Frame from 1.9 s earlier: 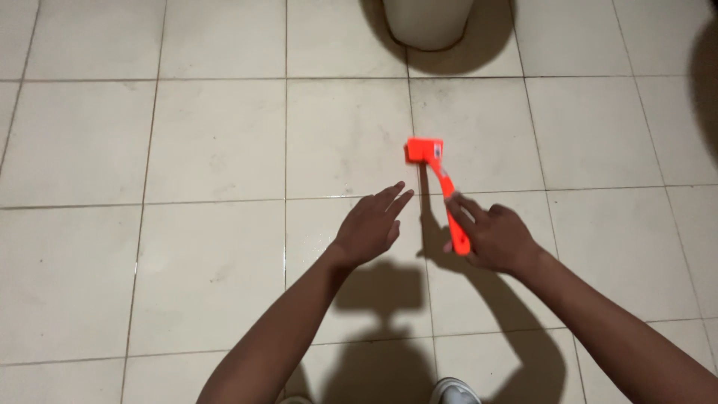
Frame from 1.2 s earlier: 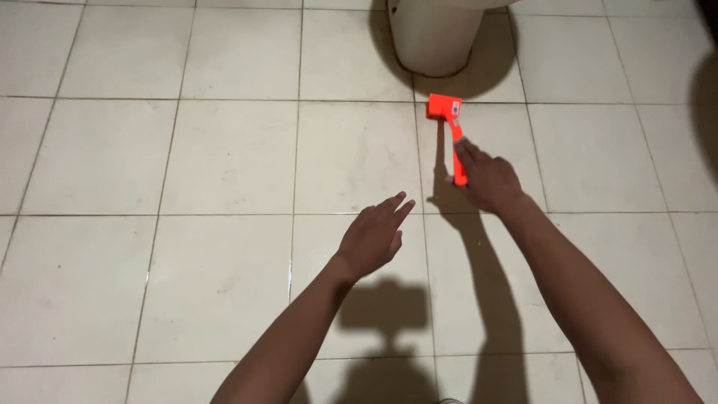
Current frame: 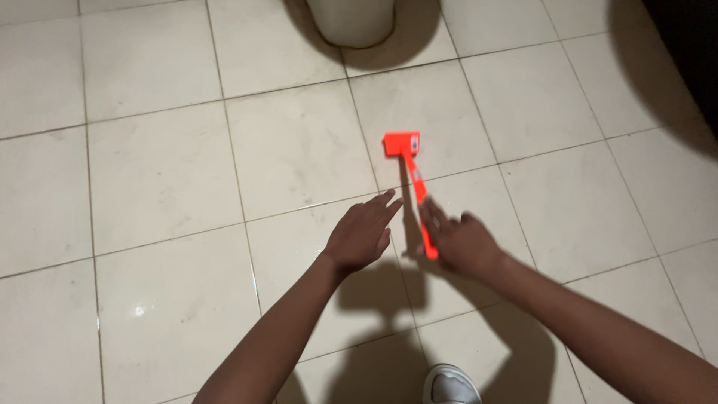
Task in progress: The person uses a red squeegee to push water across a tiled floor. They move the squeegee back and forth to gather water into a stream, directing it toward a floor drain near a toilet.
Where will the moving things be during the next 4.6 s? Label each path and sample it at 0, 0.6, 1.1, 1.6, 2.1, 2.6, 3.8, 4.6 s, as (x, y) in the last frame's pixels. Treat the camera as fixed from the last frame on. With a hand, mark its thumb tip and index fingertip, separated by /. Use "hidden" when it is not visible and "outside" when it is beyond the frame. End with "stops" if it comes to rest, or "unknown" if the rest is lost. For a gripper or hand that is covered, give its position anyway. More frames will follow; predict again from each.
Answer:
red squeegee: (418, 184) (431, 208) (475, 169) (463, 160) (370, 213) (322, 228) (256, 135) (234, 262)
left hand: (385, 235)/(399, 201) (393, 232)/(407, 198) (394, 233)/(410, 201) (388, 238)/(404, 207) (343, 244)/(350, 211) (304, 256)/(305, 218) (207, 288)/(193, 250) (205, 302)/(189, 265)
right hand: (425, 251)/(427, 207) (430, 282)/(436, 241) (456, 221)/(477, 179) (455, 220)/(464, 179) (399, 287)/(384, 241) (356, 293)/(337, 249) (263, 177)/(258, 150) (286, 298)/(252, 277)

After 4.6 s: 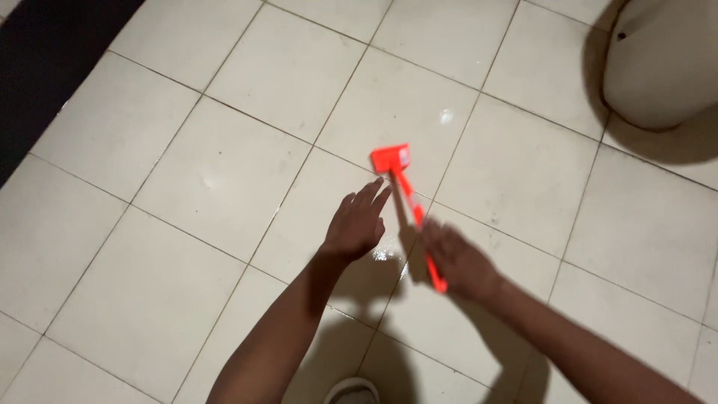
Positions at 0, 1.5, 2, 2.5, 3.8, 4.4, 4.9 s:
red squeegee: (415, 206) (336, 161) (348, 208) (355, 237) (285, 297) (313, 261) (394, 263)
left hand: (378, 223)/(387, 188) (333, 232)/(333, 196) (355, 257)/(347, 228) (392, 308)/(370, 252) (350, 355)/(288, 315) (377, 321)/(323, 273) (456, 348)/(405, 286)
right hand: (434, 264)/(425, 229) (354, 217)/(344, 183) (382, 260)/(361, 233) (394, 285)/(378, 263) (347, 322)/(308, 303) (370, 294)/(335, 272) (440, 305)/(414, 283)

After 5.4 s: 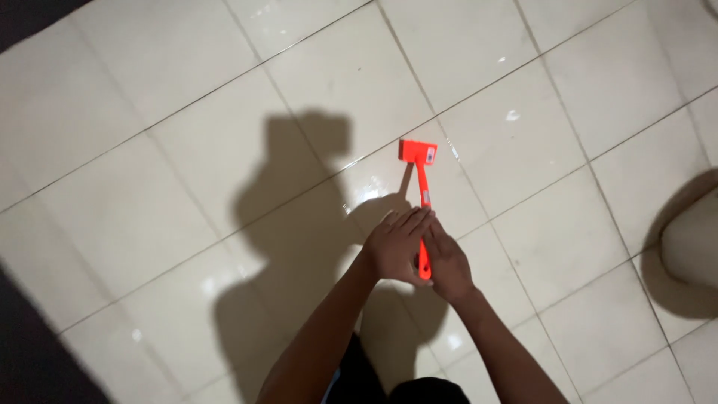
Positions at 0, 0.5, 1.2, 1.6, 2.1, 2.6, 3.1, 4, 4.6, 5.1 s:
red squeegee: (425, 201) (457, 306) outside hidden hidden hidden hidden hidden hidden outside
left hand: (427, 282)/(428, 214) (475, 402)/(463, 304) outside unknown
right hand: (424, 258)/(424, 225) (473, 342)/(456, 300) outside unknown

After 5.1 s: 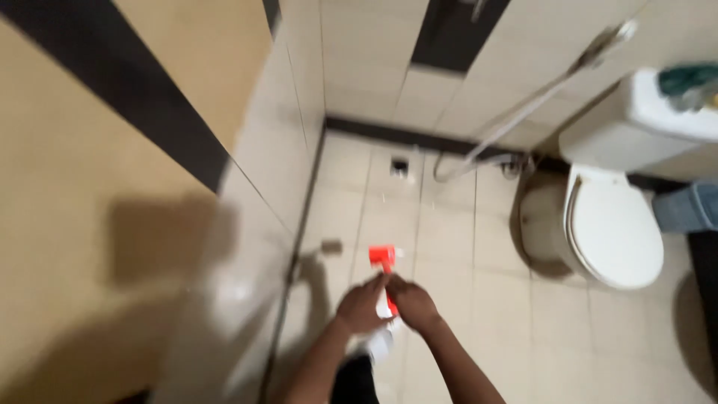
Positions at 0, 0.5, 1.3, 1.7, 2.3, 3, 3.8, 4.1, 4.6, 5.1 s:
red squeegee: (388, 277) (386, 216) (368, 217) (366, 207) (405, 211) (400, 228) (422, 217) (407, 228) (397, 227) (405, 218)
left hand: (393, 309)/(385, 262) (387, 250)/(382, 212) (383, 249)/(365, 224) (387, 246)/(370, 215) (399, 242)/(402, 215) (391, 226)/(401, 213) (389, 227)/(402, 214) (389, 230)/(405, 215) (384, 228)/(403, 210) (392, 227)/(405, 207)
right hand: (397, 287)/(387, 271) (394, 243)/(386, 223) (376, 239)/(370, 225) (377, 235)/(372, 221) (402, 243)/(404, 223) (387, 254)/(393, 240) (410, 242)/(413, 227) (393, 250)/(398, 237) (391, 251)/(390, 236) (397, 241)/(396, 221)

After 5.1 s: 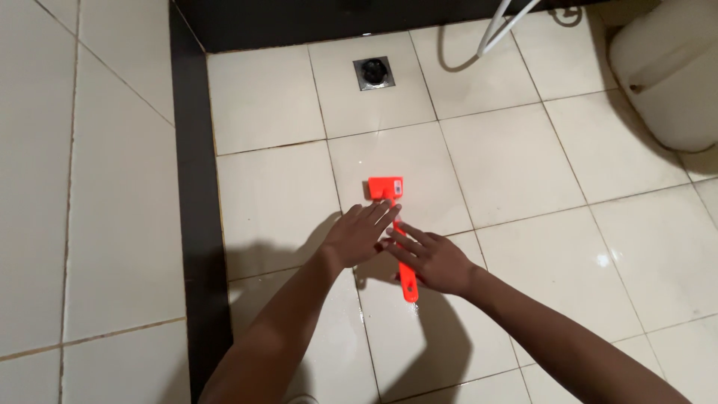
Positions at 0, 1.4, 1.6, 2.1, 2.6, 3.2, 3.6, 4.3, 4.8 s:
red squeegee: (399, 230) (447, 177) (445, 213) (460, 216) (445, 218) (411, 240) (426, 220) (383, 256) (382, 263)
left hand: (381, 242)/(394, 205) (396, 253)/(408, 214) (396, 250)/(409, 213) (392, 251)/(407, 215) (387, 248)/(402, 212) (378, 249)/(400, 213) (374, 244)/(393, 211) (363, 254)/(385, 211) (350, 245)/(366, 213)
right hand: (396, 275)/(385, 242) (446, 215)/(446, 180) (426, 260)/(431, 221) (431, 258)/(440, 236) (425, 261)/(428, 227) (403, 284)/(394, 253) (415, 270)/(406, 235) (383, 297)/(369, 272) (388, 299)/(374, 284)

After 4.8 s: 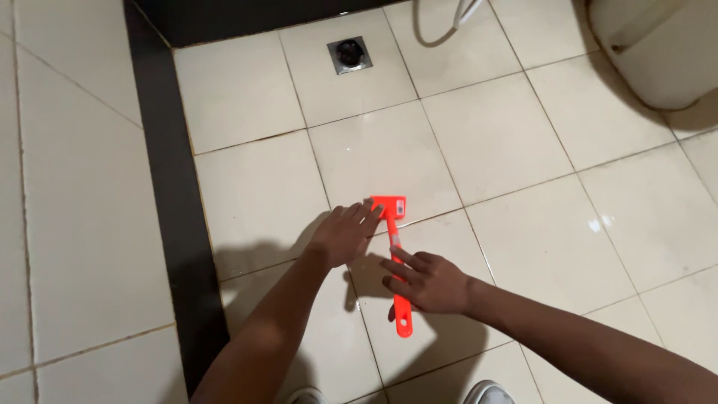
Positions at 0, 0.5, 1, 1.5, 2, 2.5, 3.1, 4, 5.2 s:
red squeegee: (397, 254) (393, 248) (414, 248) (369, 213) (350, 211) (349, 212) (354, 203) (415, 216) (407, 221)
left hand: (362, 238)/(376, 205) (368, 242)/(385, 204) (400, 252)/(416, 212) (359, 215)/(363, 193) (344, 213)/(347, 187) (343, 214)/(344, 188) (348, 207)/(348, 180) (367, 211)/(384, 184) (403, 228)/(416, 187)
right hand: (406, 290)/(391, 275) (400, 281)/(387, 267) (410, 288)/(402, 262) (386, 260)/(365, 234) (373, 276)/(358, 261) (369, 273)/(352, 250) (377, 258)/(358, 219) (438, 278)/(421, 234) (409, 257)/(403, 230)

